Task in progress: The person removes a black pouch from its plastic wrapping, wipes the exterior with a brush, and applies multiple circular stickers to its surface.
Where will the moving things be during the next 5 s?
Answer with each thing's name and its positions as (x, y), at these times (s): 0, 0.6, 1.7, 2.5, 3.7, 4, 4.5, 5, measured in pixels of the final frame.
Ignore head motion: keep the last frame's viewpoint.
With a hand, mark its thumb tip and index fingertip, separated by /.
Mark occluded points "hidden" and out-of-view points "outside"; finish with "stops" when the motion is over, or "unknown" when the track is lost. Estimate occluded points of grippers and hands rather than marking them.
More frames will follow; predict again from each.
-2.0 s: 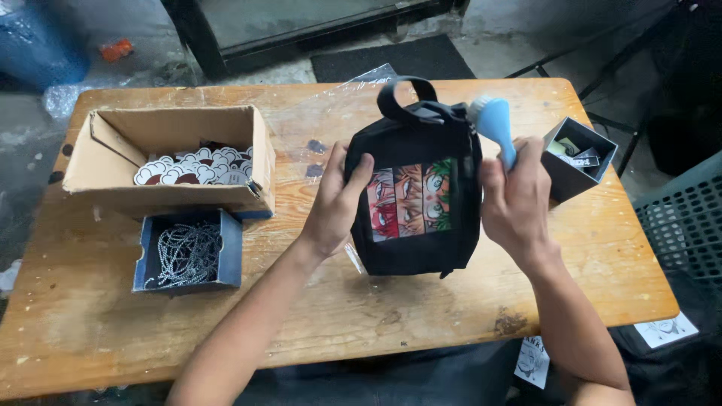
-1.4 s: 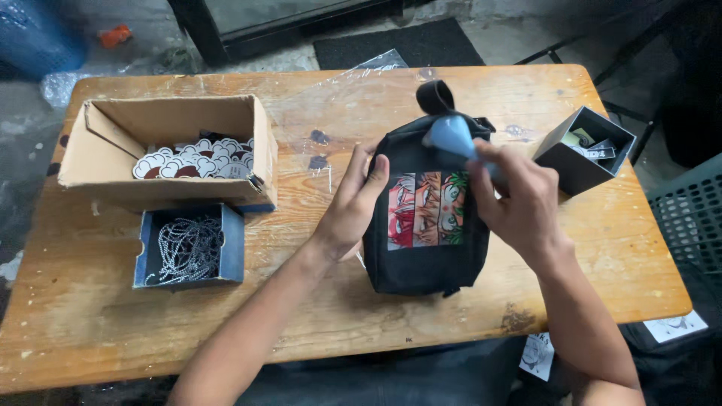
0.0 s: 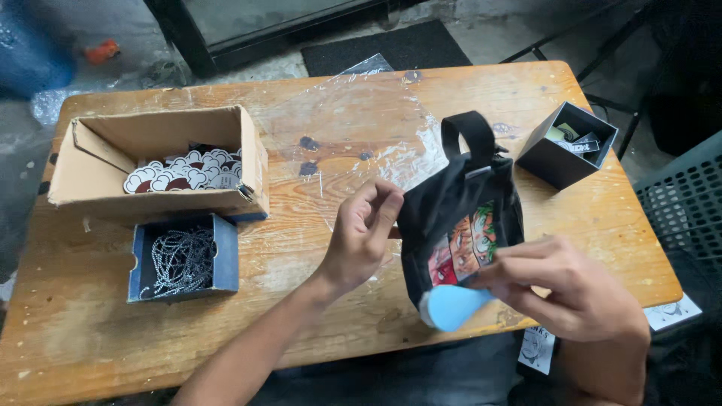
black pouch with anime print: (460, 231) (418, 192) (403, 187) (399, 194) stops
light blue brush: (468, 302) (585, 232) (530, 240) stops
left hand: (402, 197)/(403, 210) (360, 170)/(375, 175) (359, 215)/(352, 217) (118, 251)/(125, 251) (27, 268)/(44, 265) (157, 240)/(140, 200) (164, 263)/(139, 215) (192, 217)/(171, 184)
right hand: (492, 287)/(471, 289) (546, 239)/(554, 237) (419, 134)/(426, 114) (220, 160)/(221, 151) (90, 155)/(90, 161) (122, 113)/(123, 131) (179, 181)/(184, 166) (240, 142)/(238, 142)

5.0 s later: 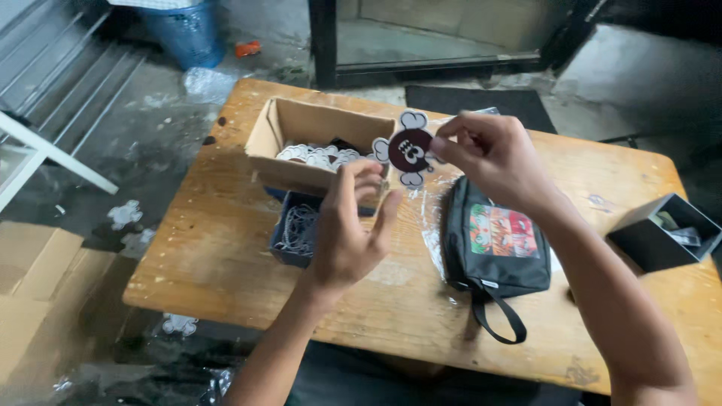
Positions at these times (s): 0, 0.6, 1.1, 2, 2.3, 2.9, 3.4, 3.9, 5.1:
skull and crossbones tag: (408, 150) (514, 221) (507, 231) (508, 238) (507, 234) (509, 233) (509, 233) (516, 235) (517, 258)
left hand: (402, 191)/(380, 163) (517, 225)/(507, 218) (513, 235)/(503, 236) (517, 238)/(503, 241) (497, 232)/(497, 237) (485, 231)/(494, 237) (498, 233)/(501, 238) (490, 234)/(497, 242) (485, 295)/(508, 261)
right hand: (436, 148)/(434, 147) (571, 198)/(563, 192) (548, 224)/(544, 219) (530, 229)/(531, 225) (522, 238)/(520, 221) (533, 234)/(527, 216) (529, 244)/(519, 226) (542, 228)/(538, 223) (537, 303)/(531, 299)

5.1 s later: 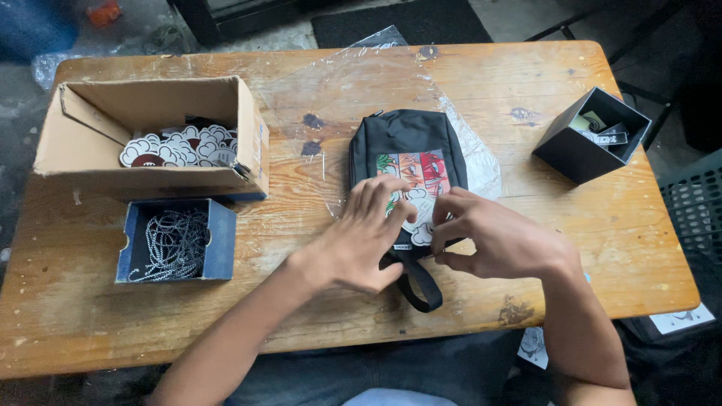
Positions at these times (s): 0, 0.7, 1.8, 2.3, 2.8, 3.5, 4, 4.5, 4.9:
skull and crossbones tag: (417, 214) (408, 215) (421, 201) (401, 201) (395, 218) (398, 202) (395, 202) (395, 201) (400, 219)
left hand: (393, 263)/(406, 221) (400, 247)/(393, 249) (396, 249)/(391, 247) (388, 248)/(381, 246) (378, 232)/(361, 235) (383, 234)/(367, 240) (388, 234)/(374, 242) (392, 235)/(378, 241) (400, 225)/(389, 233)
right hand: (443, 262)/(437, 260) (423, 254)/(430, 248) (437, 226)/(440, 186) (416, 230)/(416, 212) (417, 242)/(415, 247) (420, 213)/(411, 193) (409, 220)/(411, 205) (405, 215)/(410, 210) (411, 216)/(413, 216)

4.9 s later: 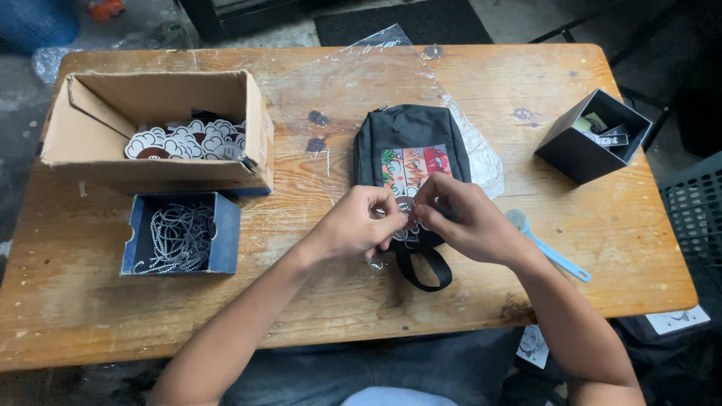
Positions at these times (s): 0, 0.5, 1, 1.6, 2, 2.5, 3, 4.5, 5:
silver ball chain: (411, 224) (414, 209) (415, 201) (407, 205) (413, 209) (411, 204) (414, 208) (409, 204) (414, 210)
left hand: (406, 220)/(395, 227) (408, 214)/(413, 209) (410, 206)/(409, 202) (407, 205)/(403, 202) (407, 206)/(409, 199) (404, 202)/(409, 201) (406, 204)/(408, 214) stops
right hand: (417, 212)/(419, 211) (422, 206)/(418, 190) (413, 201)/(411, 197) (411, 207)/(405, 197) (418, 217)/(417, 215) (419, 197)/(416, 197) (425, 207)/(430, 207) (415, 209)/(413, 206) (415, 207)/(417, 208)

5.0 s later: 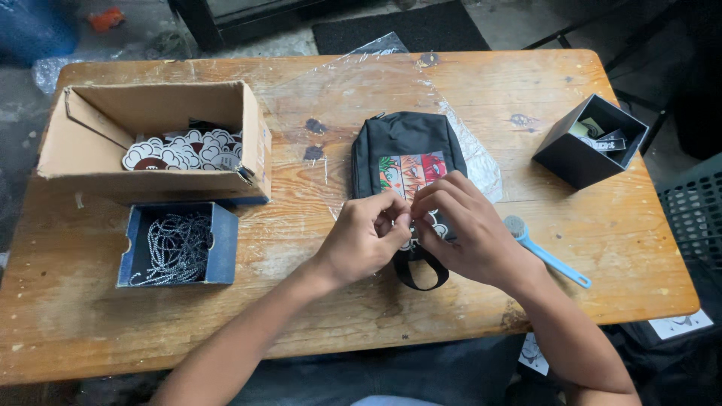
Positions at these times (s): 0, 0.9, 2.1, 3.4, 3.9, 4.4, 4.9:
black pouch with anime print: (408, 175) (408, 175) (408, 175) (422, 182) (470, 235) (507, 246) (471, 287)
skull and crossbones tag: (417, 229) (413, 227) (409, 223) (427, 207) (479, 244) (521, 265) (502, 302)
silver ball chain: (412, 220) (417, 215) (410, 234) (444, 249) (507, 274) (558, 294) (557, 323)
clear plastic bag: (380, 108) (380, 108) (380, 108) (380, 108) (387, 163) (393, 158) (395, 187)
left hand: (406, 216)/(408, 224) (408, 210)/(413, 215) (396, 212)/(393, 216) (412, 194)/(380, 174) (390, 240)/(385, 232) (382, 239)/(378, 231) (352, 213)/(345, 217)
right hand: (413, 217)/(414, 218) (426, 209)/(424, 208) (420, 237)/(416, 229) (461, 230)/(461, 196) (498, 248)/(520, 234) (547, 268)/(558, 250) (535, 298)/(527, 288)

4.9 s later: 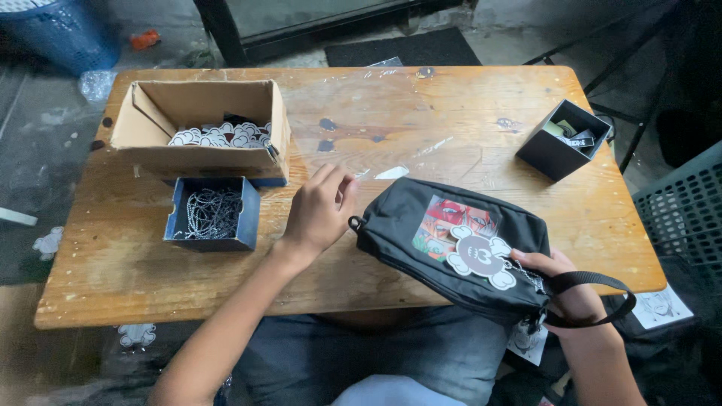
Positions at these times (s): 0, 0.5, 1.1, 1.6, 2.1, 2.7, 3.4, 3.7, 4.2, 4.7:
black pouch with anime print: (455, 246) (439, 211) (416, 175) (393, 139) (399, 125) (399, 142) (396, 143) (394, 138) (407, 137) (407, 137)
skull and crossbones tag: (479, 255) (451, 218) (407, 181) (386, 147) (392, 130) (388, 147) (388, 158) stops
silver ball chain: (527, 275) (490, 239) (414, 204) (393, 168) hidden hidden hidden hidden hidden hidden
clear plastic bag: (389, 141) (378, 136) (387, 151) (391, 148) (396, 155) (392, 167) (384, 183) (379, 178) (384, 170) (384, 170)
left hand: (357, 181)/(352, 186) (348, 179)/(345, 185) (388, 196)/(384, 198) (369, 179)/(368, 186) (369, 199)/(363, 204) (353, 234)/(340, 213) (337, 252)/(322, 236) (392, 204)/(383, 164) (407, 200)/(402, 163) (560, 168)/(534, 169)
right hand: (508, 254)/(503, 250) (476, 218)/(479, 208) (434, 183)/(433, 184) (415, 157)/(409, 160) (426, 145)/(425, 144) (432, 162)/(427, 165) (437, 277)/(442, 282) (409, 194)/(409, 152) (434, 173)/(430, 146) (605, 122)/(604, 116)

